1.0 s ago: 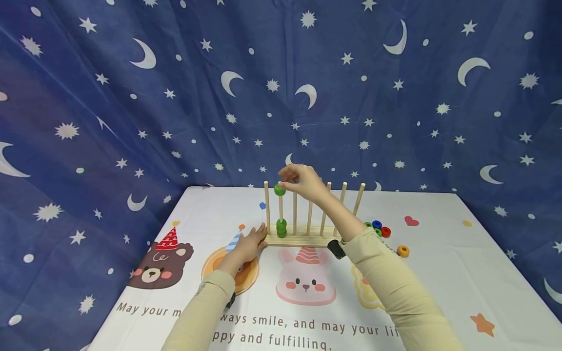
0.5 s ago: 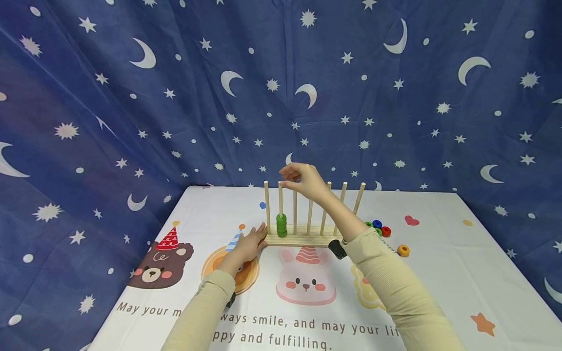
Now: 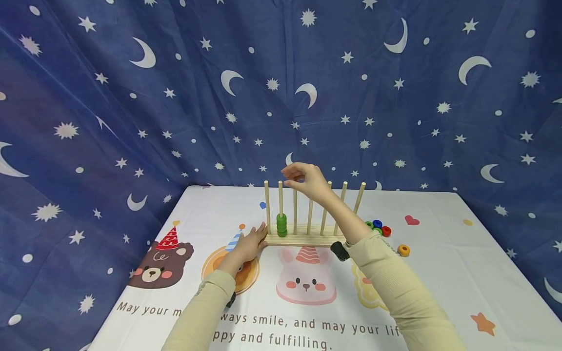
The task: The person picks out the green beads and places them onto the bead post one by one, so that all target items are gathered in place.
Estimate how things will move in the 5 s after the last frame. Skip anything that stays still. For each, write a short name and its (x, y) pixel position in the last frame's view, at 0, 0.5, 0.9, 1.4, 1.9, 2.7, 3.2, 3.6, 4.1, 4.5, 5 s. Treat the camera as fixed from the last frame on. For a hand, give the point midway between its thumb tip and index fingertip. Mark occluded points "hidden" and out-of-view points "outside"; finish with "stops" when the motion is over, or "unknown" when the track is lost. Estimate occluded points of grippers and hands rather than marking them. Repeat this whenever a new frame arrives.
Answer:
right hand: (282, 178) (287, 178) (294, 183) (303, 193) (316, 203) (339, 217) (353, 230) (362, 237) (365, 242) (363, 245) (363, 247)

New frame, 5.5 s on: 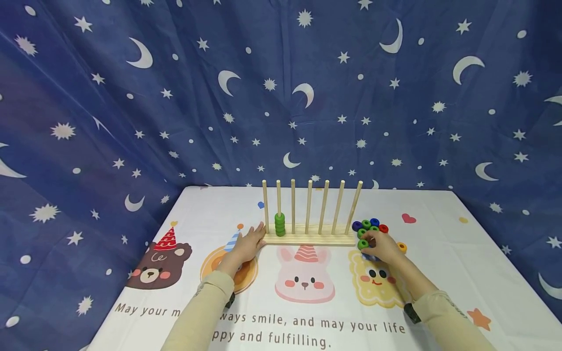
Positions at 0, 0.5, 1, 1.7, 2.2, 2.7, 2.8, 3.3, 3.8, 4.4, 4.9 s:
green bead: (363, 244) (363, 244) (364, 243) (360, 241) (354, 238) (347, 237) (346, 237) (335, 236) (326, 234) (313, 226) (306, 216)
right hand: (360, 246) (360, 245) (361, 245) (358, 242) (351, 238) (345, 238) (343, 237) (332, 236) (323, 235) (310, 228) (302, 217)

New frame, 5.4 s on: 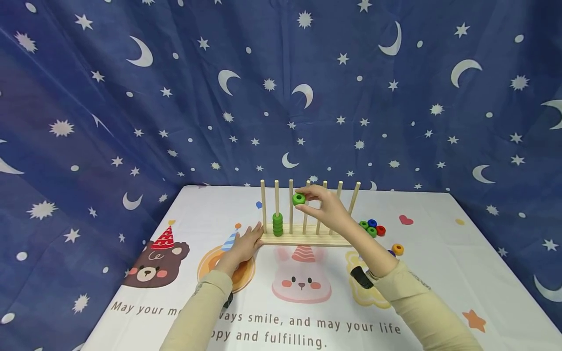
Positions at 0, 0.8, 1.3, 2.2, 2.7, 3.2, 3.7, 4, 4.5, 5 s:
green bead: (299, 199) (289, 180) (284, 175) (278, 177) (276, 181) (277, 212) stops
right hand: (295, 200) (285, 181) (280, 177) (275, 177) (274, 179) (275, 180) (276, 179) (279, 179) (297, 191) (318, 210)

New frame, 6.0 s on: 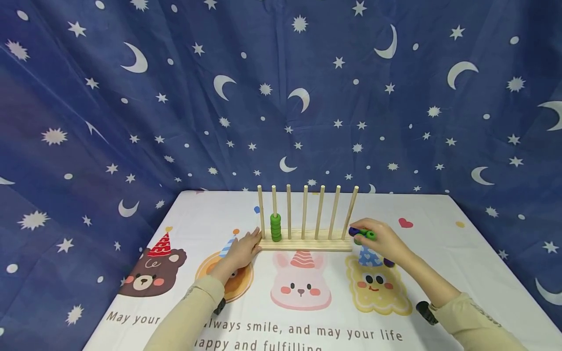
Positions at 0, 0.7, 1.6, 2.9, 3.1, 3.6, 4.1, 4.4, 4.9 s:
right hand: (352, 233) (366, 233) (370, 235) stops

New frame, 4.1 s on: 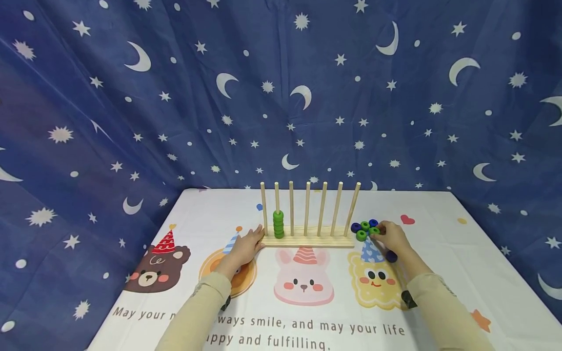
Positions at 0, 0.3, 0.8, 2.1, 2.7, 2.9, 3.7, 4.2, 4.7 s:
green bead: (374, 231) (375, 230) (375, 230) (359, 223) (349, 226) (344, 224) (322, 213) (307, 209) (294, 203)
right hand: (375, 233) (375, 232) (375, 232) (358, 224) (347, 227) (343, 225) (321, 214) (305, 209) (292, 204)

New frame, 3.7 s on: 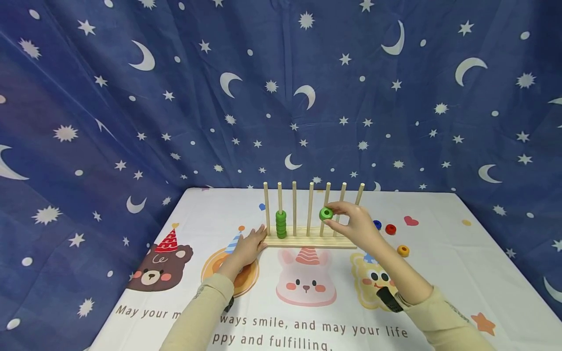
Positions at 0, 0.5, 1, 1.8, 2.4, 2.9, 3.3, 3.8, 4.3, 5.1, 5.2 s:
green bead: (326, 214) (310, 209) (297, 203) (284, 186) (280, 179) (280, 180) (280, 181) (279, 181) (281, 209) stops
right hand: (324, 215) (308, 210) (295, 204) (281, 187) (277, 180) (276, 181) (276, 182) (276, 183) (276, 182) (280, 185) (281, 186)

